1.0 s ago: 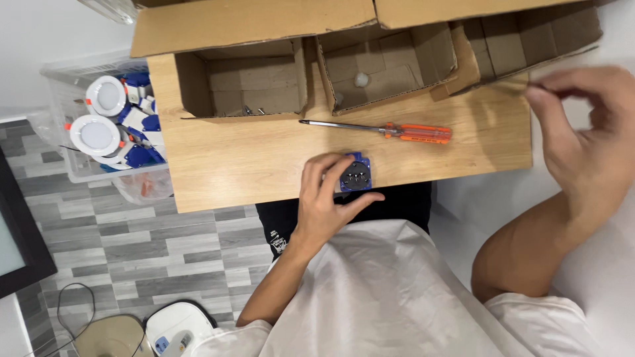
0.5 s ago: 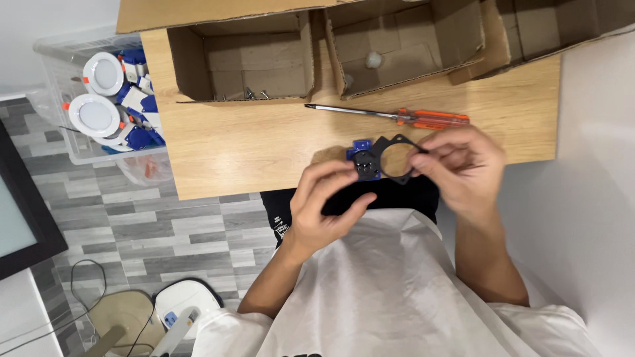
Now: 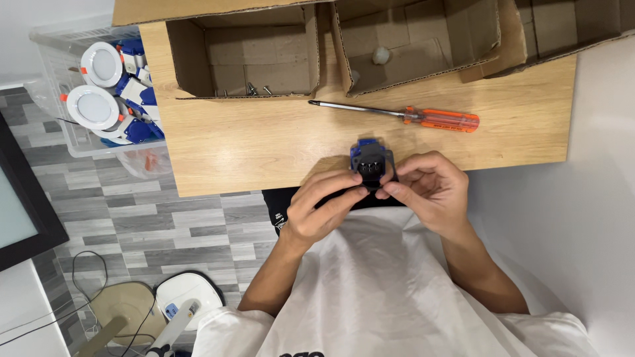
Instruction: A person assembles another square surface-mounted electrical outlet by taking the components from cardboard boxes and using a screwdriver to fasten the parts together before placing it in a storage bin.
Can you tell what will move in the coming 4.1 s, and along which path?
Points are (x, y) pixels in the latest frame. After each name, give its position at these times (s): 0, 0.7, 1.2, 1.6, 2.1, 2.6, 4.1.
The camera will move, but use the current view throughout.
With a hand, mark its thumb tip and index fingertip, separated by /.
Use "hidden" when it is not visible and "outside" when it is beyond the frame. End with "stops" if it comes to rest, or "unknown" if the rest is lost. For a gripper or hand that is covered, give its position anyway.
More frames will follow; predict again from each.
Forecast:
left hand: (363, 186)/(368, 190) (360, 174)/(366, 176) (360, 171)/(364, 173) (360, 171)/(364, 173) (362, 171)/(365, 171) (359, 175)/(361, 176) (376, 175)/(364, 151)
right hand: (387, 187)/(396, 169) (389, 166)/(387, 171) (387, 166)/(384, 171) (386, 166)/(384, 170) (384, 165)/(382, 169) (389, 168)/(383, 175) (385, 155)/(383, 150)

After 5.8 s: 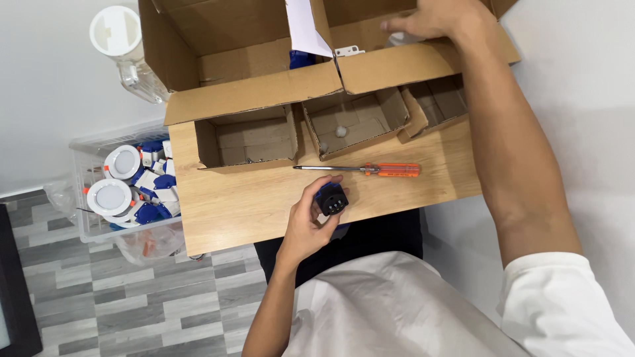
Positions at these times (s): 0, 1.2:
blue and black socket body: (331, 198) (301, 215)
black rubber gasket: (332, 200) (303, 214)
white square outlet housing: (401, 39) (364, 183)
left hand: (341, 211)/(332, 179) (313, 230)/(287, 186)
right hand: (378, 32)/(420, 27) (368, 214)/(370, 154)

